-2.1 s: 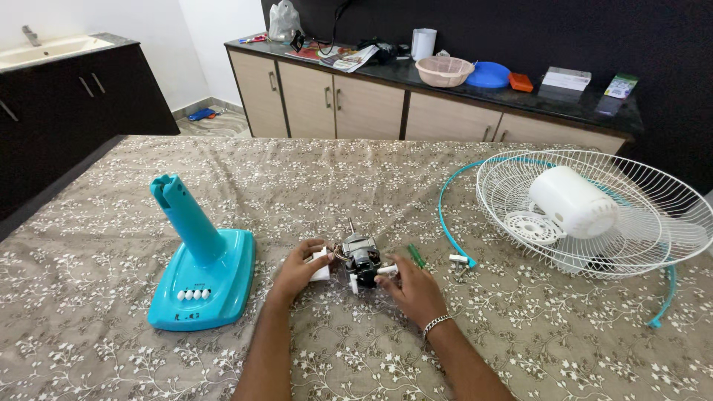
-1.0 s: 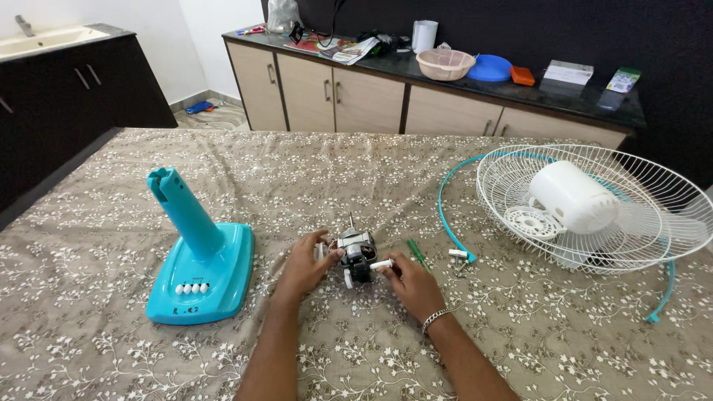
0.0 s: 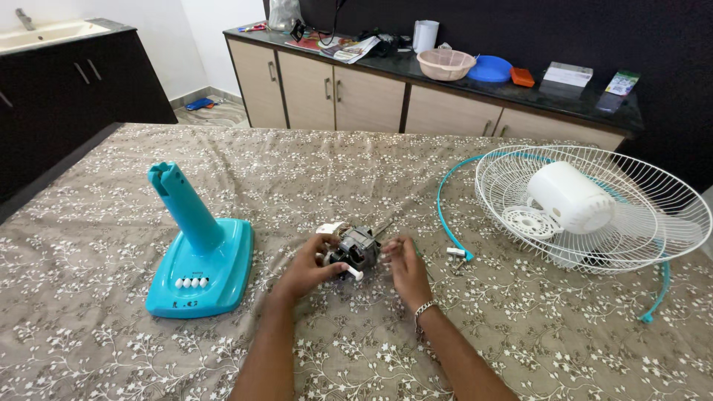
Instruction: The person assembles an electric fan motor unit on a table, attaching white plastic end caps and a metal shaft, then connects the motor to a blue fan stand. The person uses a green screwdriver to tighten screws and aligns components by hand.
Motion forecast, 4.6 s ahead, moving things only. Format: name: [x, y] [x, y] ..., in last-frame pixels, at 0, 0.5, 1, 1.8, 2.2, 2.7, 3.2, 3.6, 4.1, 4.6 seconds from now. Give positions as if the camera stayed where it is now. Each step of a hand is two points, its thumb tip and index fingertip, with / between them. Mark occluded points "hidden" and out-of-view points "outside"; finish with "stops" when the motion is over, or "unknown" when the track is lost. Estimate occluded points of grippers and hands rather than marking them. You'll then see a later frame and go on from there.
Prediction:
metal fan motor with black gearbox: [355, 250] [351, 251] [357, 258] [362, 249] [375, 242] [374, 242] [359, 250] [356, 246] [355, 248] [361, 251]
white plastic motor bracket: [329, 229] [329, 229] [329, 229] [324, 239] [331, 224] [329, 219] [321, 229] [324, 231] [311, 237] [296, 226]
left hand: [344, 268]/[336, 243] [325, 249]/[323, 245] [301, 233]/[304, 230] [327, 251]/[323, 233] [325, 241]/[325, 228] [324, 240]/[325, 232] [311, 236]/[307, 232] [315, 240]/[312, 232] [331, 252]/[319, 234] [328, 251]/[316, 217]
right hand: [390, 243]/[386, 243] [389, 245]/[385, 239] [385, 250]/[388, 232] [375, 259]/[383, 227] [396, 247]/[391, 255] [397, 244]/[394, 262] [359, 277]/[380, 241] [353, 317]/[360, 290] [354, 205]/[360, 223] [362, 210]/[360, 212]

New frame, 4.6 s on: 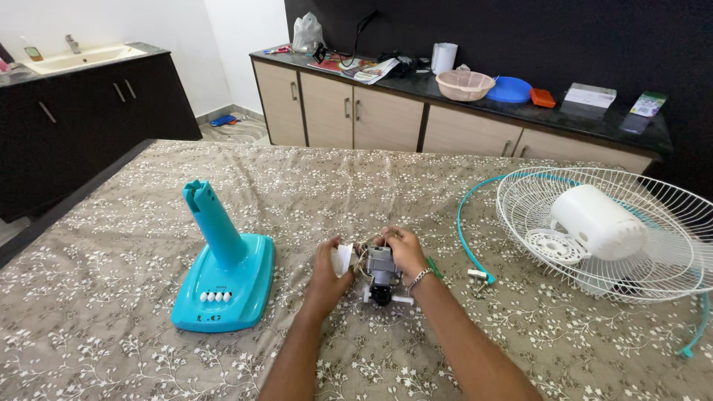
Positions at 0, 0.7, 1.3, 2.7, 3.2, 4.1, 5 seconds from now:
metal fan motor with black gearbox: [382, 273] [370, 285] [375, 281] [392, 273] [391, 269] [388, 258] [388, 258]
white plastic motor bracket: [341, 258] [341, 276] [338, 270] [349, 261] [345, 259] [352, 257] [344, 257]
left hand: [350, 273]/[339, 238] [348, 286]/[348, 261] [349, 286]/[344, 258] [367, 271]/[345, 244] [355, 270]/[346, 247] [370, 282]/[359, 260] [364, 285]/[366, 268]
right hand: [384, 231]/[381, 234] [371, 282]/[375, 268] [366, 310]/[387, 263] [393, 267]/[397, 264] [382, 294]/[405, 251] [398, 269]/[419, 253] [411, 294]/[413, 286]

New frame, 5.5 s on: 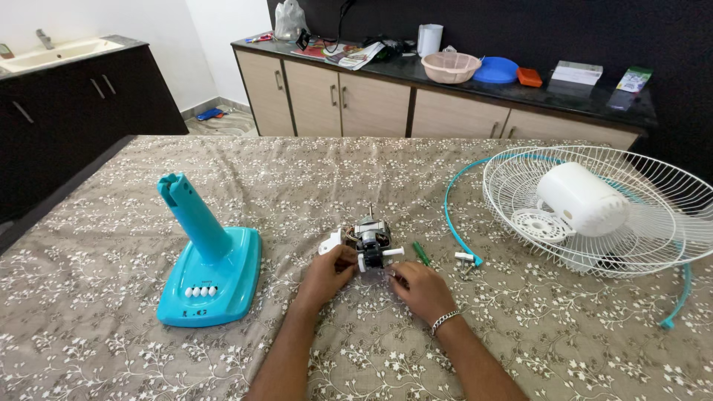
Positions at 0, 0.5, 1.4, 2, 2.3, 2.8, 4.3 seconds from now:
right hand: [391, 280]/[393, 268] [386, 285]/[390, 270] [451, 261]/[453, 249] [490, 259]/[484, 253] [470, 268]/[473, 256] [466, 271]/[462, 261] [451, 268]/[455, 261]

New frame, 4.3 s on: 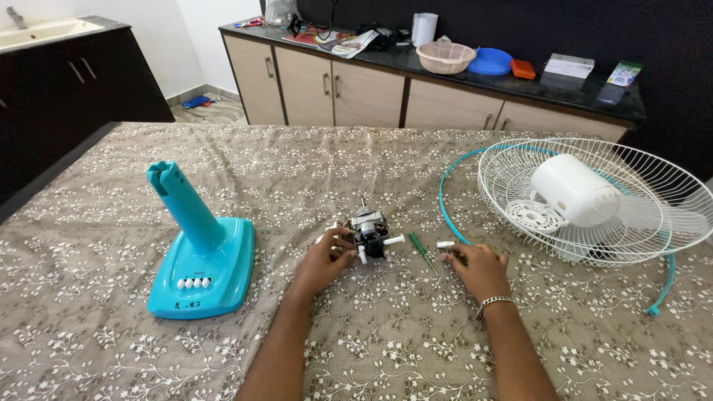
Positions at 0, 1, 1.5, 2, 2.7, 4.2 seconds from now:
small metal bolt: hidden hidden [457, 265] [406, 262] [386, 265] [379, 259]
left hand: [352, 254]/[347, 233] [350, 250]/[343, 232] [351, 250]/[344, 232] [368, 254]/[367, 253] [377, 269]/[381, 264] [370, 260]/[368, 266]
right hand: [446, 258]/[450, 251] [453, 269]/[462, 256] [451, 277]/[457, 258] [407, 268]/[410, 257] [388, 271]/[391, 265] [384, 267]/[385, 256]

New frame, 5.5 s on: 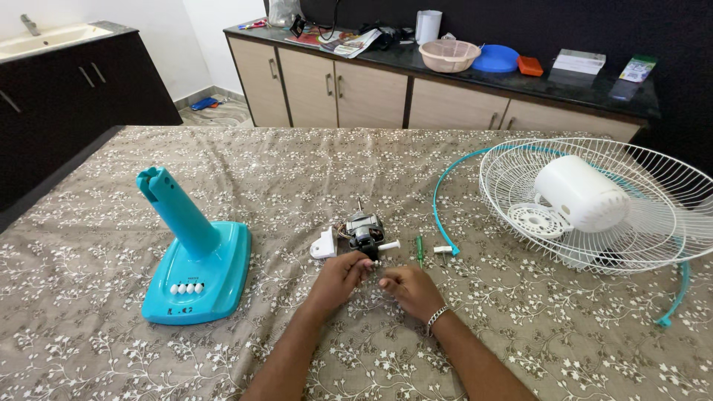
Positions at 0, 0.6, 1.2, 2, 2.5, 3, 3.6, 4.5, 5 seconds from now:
left hand: [366, 263]/[370, 265] [365, 262]/[369, 263] [367, 266]/[370, 267] [365, 268]/[369, 261] [365, 269]/[372, 263] [366, 270]/[372, 264] [374, 277]/[376, 267] [372, 265]/[370, 261] [377, 280]/[374, 268]
right hand: [380, 280]/[382, 276] [370, 291]/[381, 281] [381, 272]/[381, 270] [390, 269]/[386, 255] [390, 268]/[374, 271] [396, 265]/[383, 266] [387, 268]/[384, 276] [383, 272]/[380, 267] [390, 272]/[389, 266]

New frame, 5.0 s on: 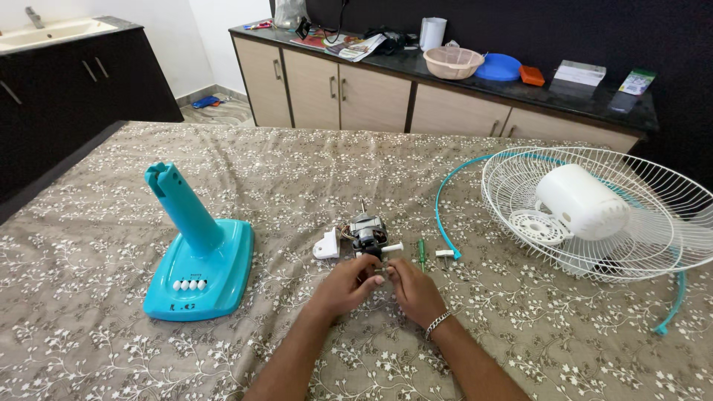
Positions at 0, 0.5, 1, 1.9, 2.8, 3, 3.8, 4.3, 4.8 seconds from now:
left hand: [379, 280]/[376, 268] [378, 273]/[377, 288] [366, 283]/[374, 270] [372, 274]/[370, 295] [359, 268]/[369, 290] [357, 271]/[369, 277] [374, 276]/[372, 266] [374, 266]/[373, 289] [372, 267]/[369, 288]

